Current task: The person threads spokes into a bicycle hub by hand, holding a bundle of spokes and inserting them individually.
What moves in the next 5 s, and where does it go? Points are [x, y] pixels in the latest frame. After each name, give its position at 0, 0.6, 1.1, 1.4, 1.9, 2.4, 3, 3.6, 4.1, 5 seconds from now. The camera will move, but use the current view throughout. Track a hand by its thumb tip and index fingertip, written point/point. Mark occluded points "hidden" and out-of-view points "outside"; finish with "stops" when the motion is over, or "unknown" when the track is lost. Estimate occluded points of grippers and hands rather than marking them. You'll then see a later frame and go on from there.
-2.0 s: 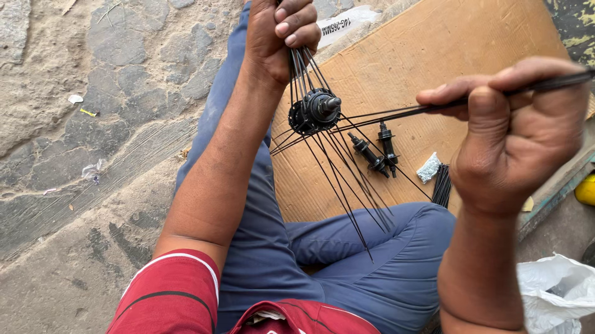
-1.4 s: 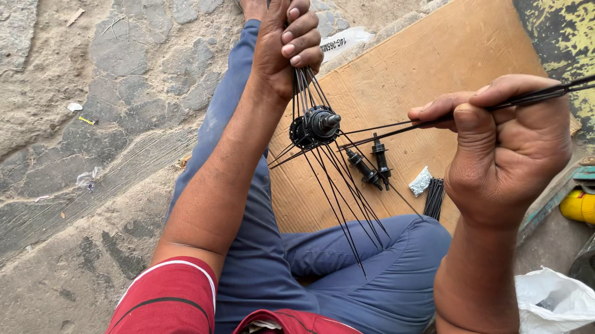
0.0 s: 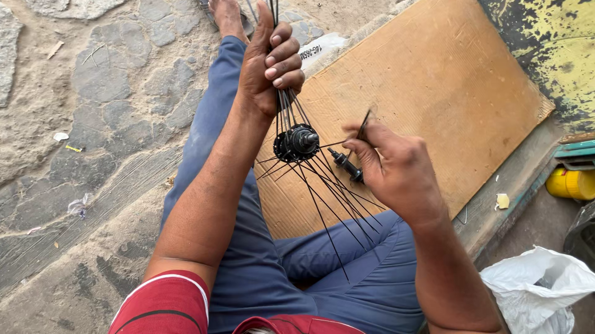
black bicycle hub with threaded spokes: [297, 144] [297, 133] [299, 131] [300, 130] [301, 132] [301, 132] [302, 132] [303, 131] stops
small bunch of black spokes: [361, 132] [432, 205] [431, 210] [431, 213] [392, 147] [384, 149] [421, 183] [428, 159] [449, 212] [399, 167]
left hand: [255, 11]/[270, 43] [247, 8]/[261, 33] [242, 5]/[259, 31] [244, 6]/[260, 30] [243, 7]/[261, 35] [247, 6]/[261, 30] [244, 8]/[260, 33] [245, 7]/[262, 32] stops
right hand: [351, 138]/[352, 126] [487, 205]/[519, 197] [438, 205]/[457, 208] [446, 211]/[465, 212] [400, 156]/[404, 146] [374, 172]/[375, 148] [446, 174]/[445, 170] [458, 148]/[456, 144] [457, 212]/[469, 198] [418, 161]/[422, 154]

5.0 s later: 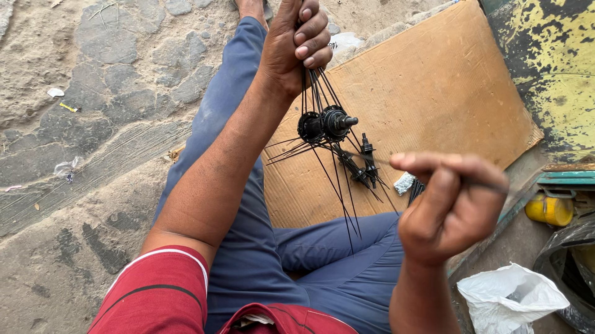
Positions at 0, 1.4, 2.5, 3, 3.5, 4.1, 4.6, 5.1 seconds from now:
black bicycle hub with threaded spokes: [325, 125] [356, 131] [439, 178] [428, 175] [439, 174] [422, 157] [381, 98] [420, 107]
left hand: outside/[302, 17] outside outside/[495, 39] [488, 14]/[467, 46] [501, 22]/[475, 49] [502, 8]/[477, 37] outside [245, 28]/[238, 29]
right hand: [454, 167]/[458, 160] [525, 207]/[530, 193] [391, 158]/[388, 151] [364, 181]/[365, 179] [388, 171]/[384, 165] [436, 173]/[384, 151] [360, 161]/[356, 155] [564, 102]/[541, 114]

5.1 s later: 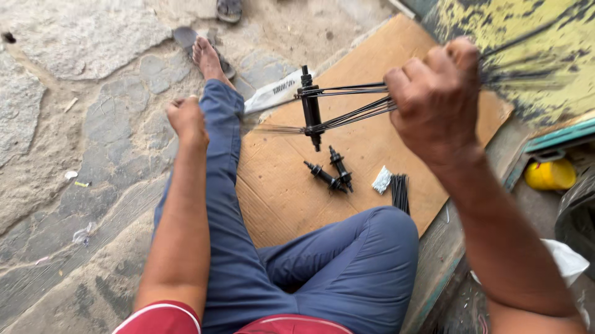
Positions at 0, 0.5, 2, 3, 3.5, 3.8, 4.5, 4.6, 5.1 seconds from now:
black bicycle hub with threaded spokes: [311, 109] [314, 157] [280, 143] [280, 145] [276, 146] [273, 146] [267, 148] stops
small bunch of black spokes: hidden hidden hidden hidden [410, 214] [415, 216] [381, 142] [380, 140] [373, 143]
left hand: [190, 91]/[185, 93] [377, 79]/[366, 77] [258, 49]/[262, 60] [256, 67]/[258, 69] unknown
right hand: [408, 74]/[400, 88] [386, 55]/[388, 56] [367, 154]/[382, 144] [335, 145]/[335, 141] [405, 220]/[418, 224] [417, 217]/[422, 223] [441, 140]/[443, 130] [431, 136]/[435, 127] [429, 136]/[433, 132]

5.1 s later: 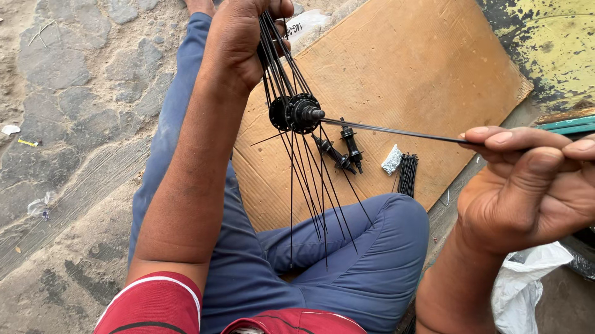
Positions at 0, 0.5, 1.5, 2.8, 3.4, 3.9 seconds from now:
small bunch of black spokes: [456, 141] [444, 132] [431, 108] [376, 112] [462, 161] [450, 129]
left hand: outside/[278, 2] outside/[281, 5] [270, 0]/[272, 12] outside/[283, 14] outside/[285, 10] outside/[287, 9]
right hand: [552, 156]/[552, 147] [523, 132]/[520, 134] [488, 101]/[496, 93] [371, 121]/[376, 115] [534, 194]/[527, 182] [511, 153]/[500, 141]

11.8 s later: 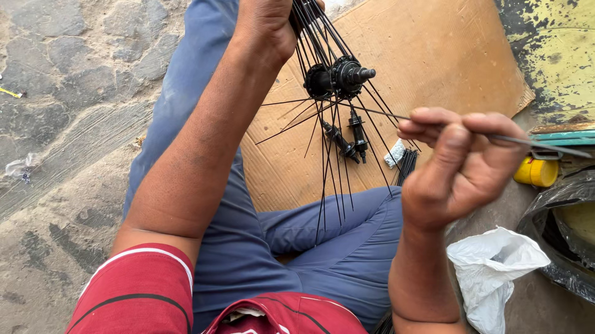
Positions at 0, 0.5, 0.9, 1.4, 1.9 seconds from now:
right hand: [449, 120]/[462, 115] [399, 102]/[404, 74] [318, 133]/[297, 130] [289, 149]/[281, 146] [292, 147]/[283, 148]

